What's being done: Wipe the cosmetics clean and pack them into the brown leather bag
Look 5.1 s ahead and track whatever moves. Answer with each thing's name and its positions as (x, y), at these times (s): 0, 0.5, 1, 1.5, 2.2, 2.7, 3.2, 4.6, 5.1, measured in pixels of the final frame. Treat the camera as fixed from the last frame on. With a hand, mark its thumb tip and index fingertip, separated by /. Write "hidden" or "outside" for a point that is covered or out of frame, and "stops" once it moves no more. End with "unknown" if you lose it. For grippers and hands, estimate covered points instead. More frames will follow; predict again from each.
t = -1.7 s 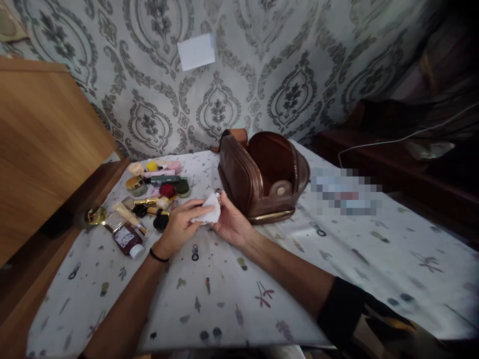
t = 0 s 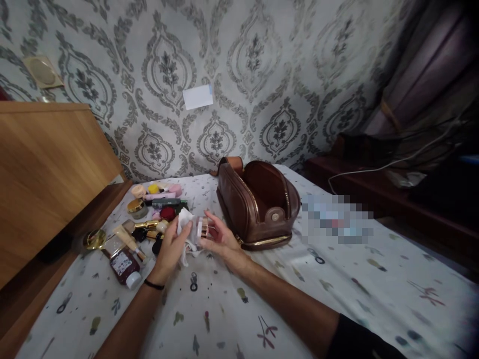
white wipe: (186, 231) (189, 252) (206, 252) (207, 253) stops
small pink jar with shiny lid: (204, 229) (200, 235) (243, 181) hidden hidden hidden (253, 179) hidden hidden
left hand: (192, 221)/(192, 215) (198, 226)/(199, 226) (206, 232)/(203, 229) (207, 238)/(200, 232) (207, 233)/(206, 232) (209, 236)/(207, 235) (209, 237)/(208, 237) (211, 239)/(210, 239) (212, 240)/(210, 241)
right hand: (200, 241)/(204, 212) (193, 253)/(197, 215) (237, 206)/(232, 156) (252, 181)/(246, 177) (244, 187)/(243, 181) (247, 184)/(244, 180) (253, 169)/(249, 169) unknown

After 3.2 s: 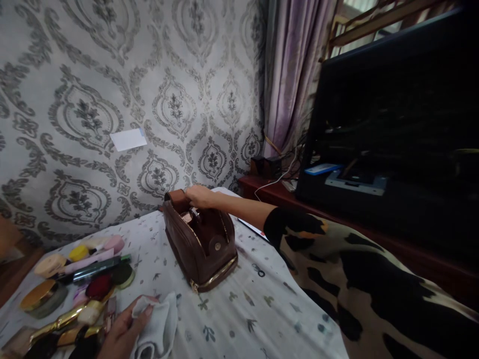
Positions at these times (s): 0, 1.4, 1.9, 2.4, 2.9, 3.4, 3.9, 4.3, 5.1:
white wipe: (156, 324) (156, 324) (156, 325) (156, 325) (157, 324) (154, 327) (154, 329) (152, 328) (132, 334)
left hand: (152, 302)/(155, 298) (153, 306)/(156, 301) (154, 307)/(157, 304) (153, 307)/(157, 304) (154, 307)/(157, 306) (154, 307)/(157, 306) (156, 306)/(158, 305) (156, 308)/(156, 305) (140, 299)/(143, 299)

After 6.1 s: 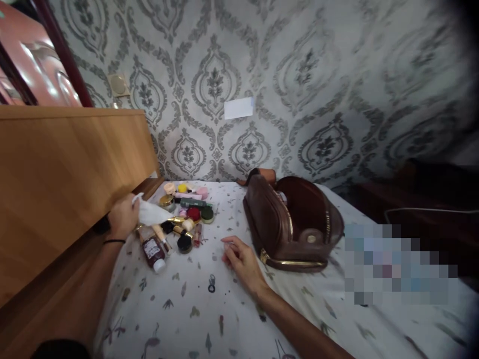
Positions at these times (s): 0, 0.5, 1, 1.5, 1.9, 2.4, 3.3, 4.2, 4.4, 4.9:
white wipe: (151, 211) (150, 204) (157, 194) (168, 194) hidden hidden (203, 226) (206, 235) (206, 237) (203, 227)
frosted jar with gold lid: (167, 202) (167, 202) (167, 202) (167, 202) hidden hidden (212, 222) (222, 234) (225, 233) (228, 232)
left hand: (139, 200)/(139, 204) (144, 207)/(144, 210) (158, 189)/(157, 189) (172, 198)/(170, 193) (177, 198)/(172, 193) unknown
right hand: (224, 245)/(220, 244) (224, 245)/(219, 245) (223, 246)/(218, 245) (222, 247)/(217, 248) (221, 248)/(216, 250) (222, 248)/(216, 250) (221, 246)/(224, 229) (226, 241)/(229, 233) (231, 237)/(234, 234) (234, 236)/(237, 235)

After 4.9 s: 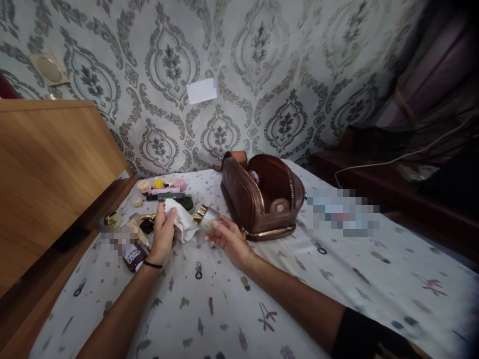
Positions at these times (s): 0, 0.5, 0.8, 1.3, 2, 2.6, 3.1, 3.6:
white wipe: (182, 219) (201, 223) (190, 227) (186, 246) (187, 246) (197, 245) (195, 238) (197, 230)
frosted jar with gold lid: (207, 218) (206, 231) (200, 230) (200, 232) (200, 228) (200, 225) (209, 226) (214, 220)
left hand: (176, 207)/(172, 202) (202, 226)/(208, 217) (194, 218)/(199, 220) (192, 211)/(198, 228) (185, 211)/(194, 228) (206, 223)/(206, 212) (200, 220)/(199, 236) (201, 223)/(202, 231)
right hand: (212, 221)/(216, 219) (208, 226)/(207, 226) (201, 236)/(203, 227) (199, 247)/(198, 223) (198, 240)/(201, 222) (201, 242)/(206, 211) (199, 241)/(212, 213) (205, 230)/(217, 210)

